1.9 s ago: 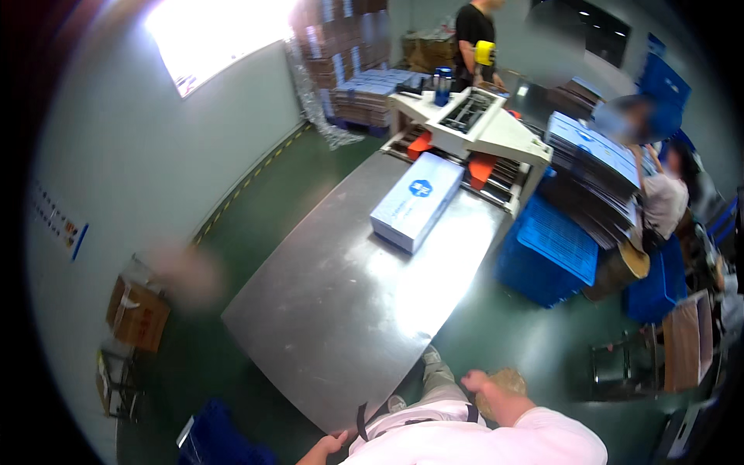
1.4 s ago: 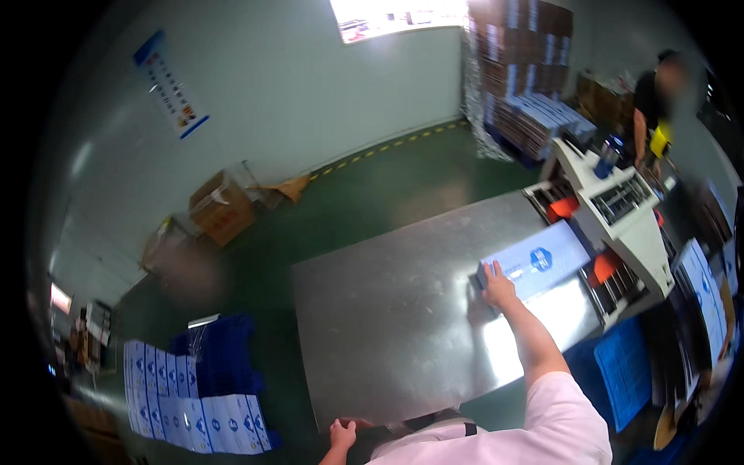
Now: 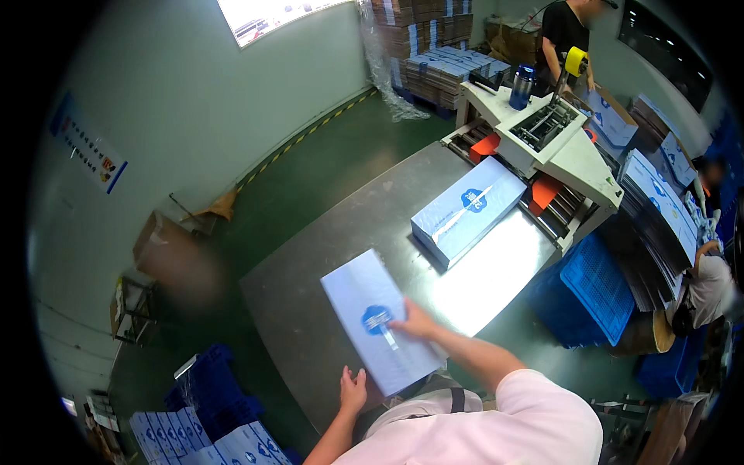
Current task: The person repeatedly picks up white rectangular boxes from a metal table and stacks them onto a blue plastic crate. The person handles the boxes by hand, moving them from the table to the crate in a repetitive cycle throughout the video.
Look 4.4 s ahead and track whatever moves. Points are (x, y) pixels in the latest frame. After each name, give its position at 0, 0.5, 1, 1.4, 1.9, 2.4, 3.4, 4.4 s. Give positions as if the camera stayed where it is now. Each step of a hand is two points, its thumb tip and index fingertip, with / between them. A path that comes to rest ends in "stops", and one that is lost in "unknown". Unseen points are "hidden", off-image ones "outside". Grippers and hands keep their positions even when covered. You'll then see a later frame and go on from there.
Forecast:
white rectangular box with blue logo: (378, 320) (326, 354) (327, 355) (326, 354) (319, 358) (311, 365) (320, 360) (261, 464)
white rectangular box with blue logo: (467, 210) (450, 205) (468, 242) (474, 253) (343, 321) (331, 343) (354, 335) (273, 447)
left hand: (362, 375)/(343, 371) (339, 392)/(320, 398) (340, 393)/(325, 397) (339, 391)/(322, 394) (336, 391)/(316, 393) (324, 399)/(305, 398) (288, 374)/(303, 377) outside
right hand: (391, 323)/(398, 302) (419, 239)/(415, 213) (465, 309)/(473, 307) (495, 237)/(514, 243) (366, 306)/(382, 292) (376, 338)/(381, 317) (385, 299)/(376, 307) (280, 422)/(280, 424)

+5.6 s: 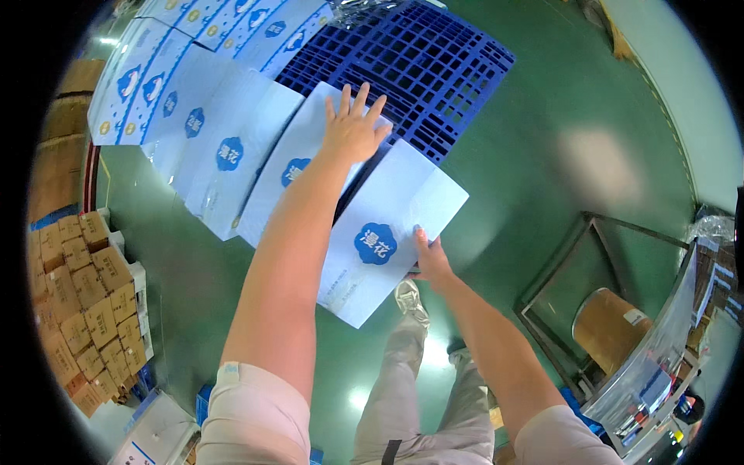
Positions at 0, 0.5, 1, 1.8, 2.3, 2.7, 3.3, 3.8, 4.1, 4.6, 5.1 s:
white rectangular box with blue logo: (296, 170) (310, 171) (565, 396) stops
white rectangular box with blue logo: (382, 237) (361, 231) (351, 228) (356, 219) (385, 214) stops
left hand: (385, 128)/(380, 101) (380, 140)/(371, 124) (342, 200)/(313, 181) (321, 278)/(334, 279) (423, 365)/(412, 357) (434, 372)/(422, 366) (517, 372)/(509, 362) (590, 358)/(571, 349) (588, 365)/(570, 355) (577, 409)/(577, 395) (593, 401)/(592, 387)
right hand: (418, 229)/(429, 229) (387, 238)/(415, 229) (393, 258)/(401, 256) (442, 380)/(443, 382) (474, 397)/(472, 396) (519, 421)/(517, 415) (495, 435)/(489, 432) (526, 431)/(519, 428) (553, 426)/(547, 424) (649, 390)/(658, 389) (618, 414)/(636, 404)

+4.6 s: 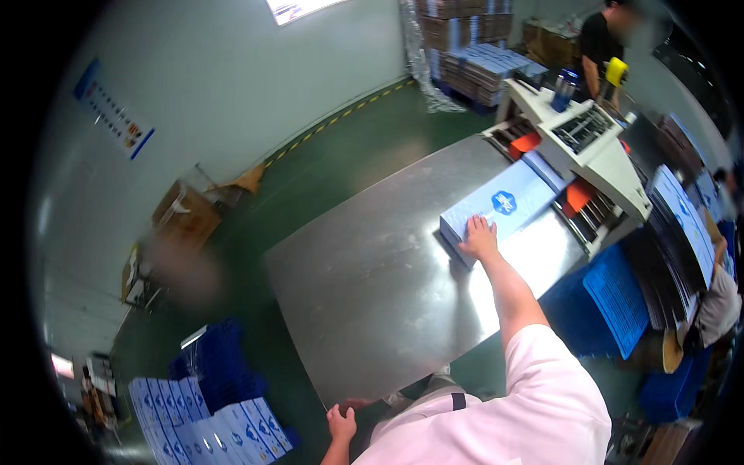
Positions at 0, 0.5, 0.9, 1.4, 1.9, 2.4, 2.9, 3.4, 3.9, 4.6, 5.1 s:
white rectangular box with blue logo: (498, 212) (457, 262) (436, 322) (352, 349) (354, 349) (354, 347) (347, 354) (330, 372) (330, 368) stops
white rectangular box with blue logo: (546, 170) (546, 170) (546, 170) (546, 170) (496, 205) (467, 275) (381, 311) (343, 355) (350, 351) (361, 348) (361, 348)
left hand: (351, 410)/(336, 407) (356, 392)/(346, 387) (378, 372)/(370, 364) (358, 380)/(339, 379) (359, 380)/(338, 382) (360, 379)/(343, 379) (351, 383)/(331, 381) (326, 394)/(305, 393) (326, 392)/(304, 389) (355, 392)/(332, 373) (380, 418)/(373, 391)
right hand: (464, 247)/(474, 220) (447, 331)/(435, 304) (452, 328)/(461, 309) (399, 313)/(396, 288) (472, 254)/(473, 227) (499, 279)/(508, 273) (417, 303)/(423, 281) (401, 351)/(405, 324) (406, 353)/(409, 327) (407, 347)/(411, 322) (403, 348)/(408, 323)

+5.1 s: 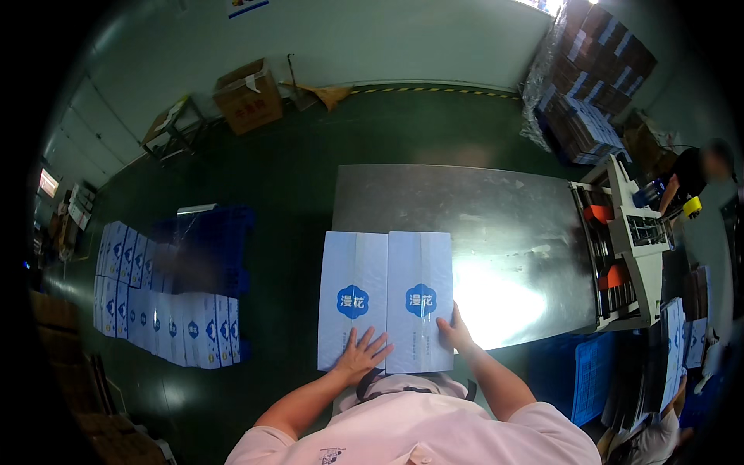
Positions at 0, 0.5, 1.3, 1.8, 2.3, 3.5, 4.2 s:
white rectangular box with blue logo: hidden hidden (599, 251) (599, 251) (590, 245) (510, 287) (481, 287)
left hand: (382, 376)/(392, 346) (381, 371)/(391, 347) (342, 331)/(312, 317) (396, 346)/(378, 314) (394, 351)/(376, 316) (395, 350)/(379, 317) (323, 315)/(331, 321)
right hand: (438, 319)/(449, 300) (438, 320)/(451, 299) (436, 315)/(445, 296) (456, 299)/(460, 293) (525, 265)/(542, 246) (486, 291)/(499, 280) (513, 272)/(495, 283)

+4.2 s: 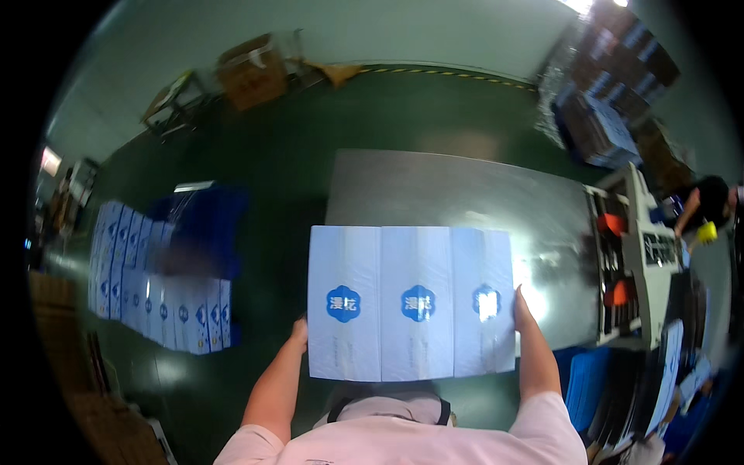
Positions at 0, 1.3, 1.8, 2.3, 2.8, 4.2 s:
white rectangular box with blue logo: (344, 303) (169, 404) (117, 368) (101, 327) (111, 293) (106, 283)
white rectangular box with blue logo: (417, 303) (205, 383) (136, 351) (115, 320) (127, 300) (121, 290)
white rectangular box with blue logo: (484, 302) hidden hidden hidden (143, 308) (134, 298)
left hand: (312, 309)/(321, 315) (175, 394)/(182, 385) (122, 367)/(128, 361) (103, 328)/(110, 325) (112, 304)/(113, 301) (129, 265)/(129, 257)

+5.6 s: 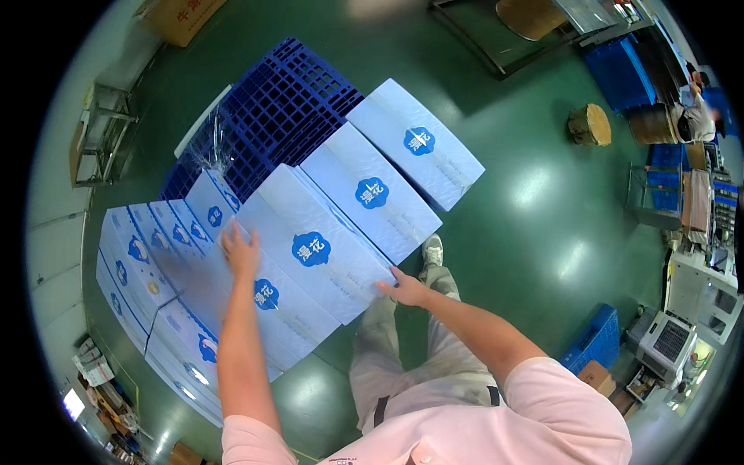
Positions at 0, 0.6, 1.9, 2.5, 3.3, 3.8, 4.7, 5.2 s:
white rectangular box with blue logo: (416, 143) (418, 143) (413, 154) (412, 161) (420, 149) stops
white rectangular box with blue logo: (269, 295) (267, 238) stops
left hand: (257, 233)/(237, 221) (353, 140)/(333, 129) (379, 124)/(352, 111) (323, 268)/(295, 269) (337, 258)/(307, 263) (334, 258)/(304, 263) (334, 244)/(304, 251) (347, 265)/(316, 257)
right hand: (380, 284)/(394, 267) (459, 171)/(468, 163) (469, 180)/(472, 175) (409, 102)/(407, 107) (404, 95)/(399, 110) (490, 222)/(480, 232) (428, 225)/(426, 227) (511, 256)/(509, 258)

